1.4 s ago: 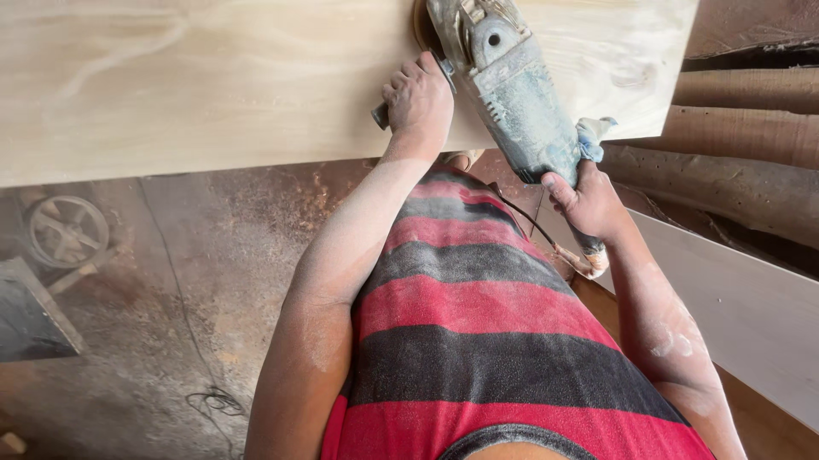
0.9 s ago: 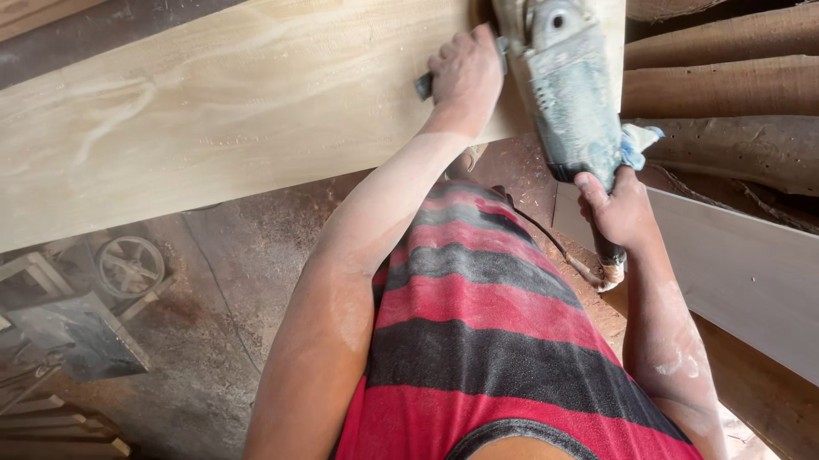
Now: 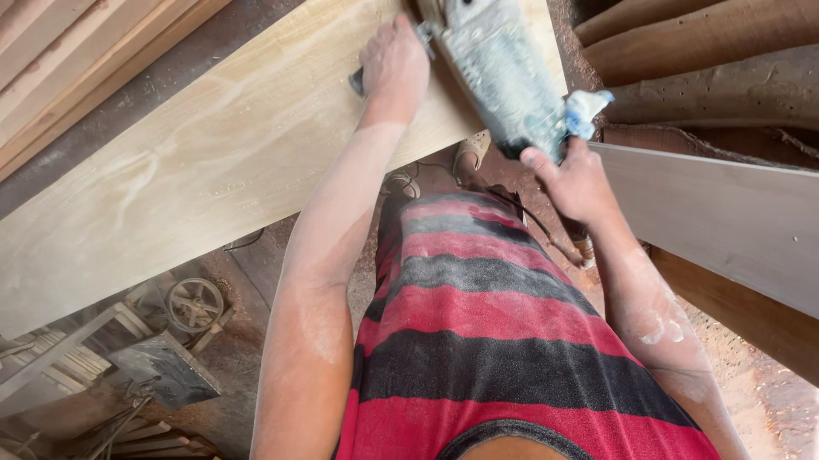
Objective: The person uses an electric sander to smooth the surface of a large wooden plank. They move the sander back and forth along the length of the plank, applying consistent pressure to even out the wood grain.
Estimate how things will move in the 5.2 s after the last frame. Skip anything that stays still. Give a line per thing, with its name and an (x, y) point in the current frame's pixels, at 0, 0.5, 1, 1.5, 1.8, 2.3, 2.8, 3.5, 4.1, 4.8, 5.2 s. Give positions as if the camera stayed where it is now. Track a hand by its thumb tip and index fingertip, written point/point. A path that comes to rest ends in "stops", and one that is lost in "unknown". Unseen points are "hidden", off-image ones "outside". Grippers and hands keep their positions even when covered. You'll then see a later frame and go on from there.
dusty blue-gray electric sander: (499, 69) (506, 99) (504, 104) (512, 70) (465, 115) (316, 203) (279, 179) (432, 106) (275, 211) (363, 182) (421, 149)
left hand: (406, 42)/(400, 28) (422, 74)/(417, 65) (419, 82)/(412, 74) (427, 60)/(422, 46) (388, 123)/(380, 107) (273, 217)/(274, 219) (238, 188)/(239, 187) (353, 108)/(351, 109) (243, 224)/(240, 227) (307, 192)/(308, 193) (353, 148)/(345, 143)
right hand: (527, 156)/(571, 142) (536, 180)/(573, 169) (527, 178)/(560, 174) (548, 159)/(566, 141) (519, 191)/(530, 160) (386, 248)/(399, 235) (334, 235)/(358, 208) (502, 186)/(524, 167) (342, 262)/(355, 232) (420, 239)/(451, 208) (480, 225)/(506, 189)

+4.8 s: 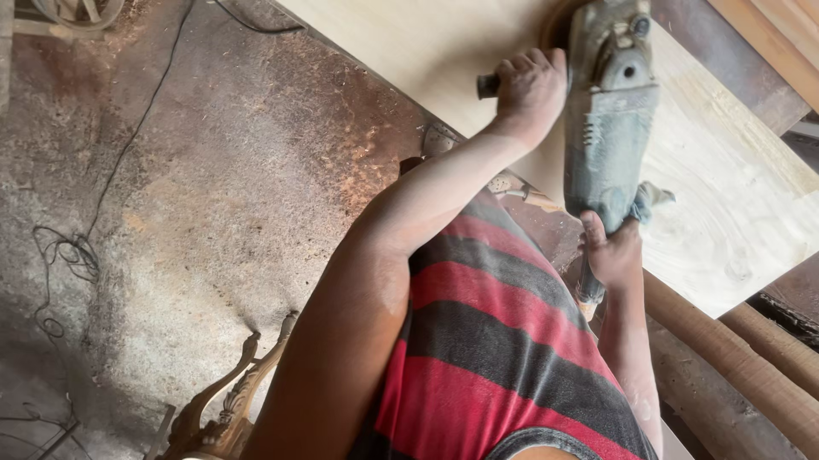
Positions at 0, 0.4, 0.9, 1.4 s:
dusty blue-gray electric sander: (612, 128) (671, 164) (597, 153) (428, 73)
left hand: (545, 66)/(539, 66) (623, 97)/(621, 85) (548, 106)/(536, 89) (351, 39)/(346, 15)
right hand: (586, 210)/(611, 214) (619, 244)/(645, 241) (568, 236)/(581, 240) (457, 179)/(478, 159)

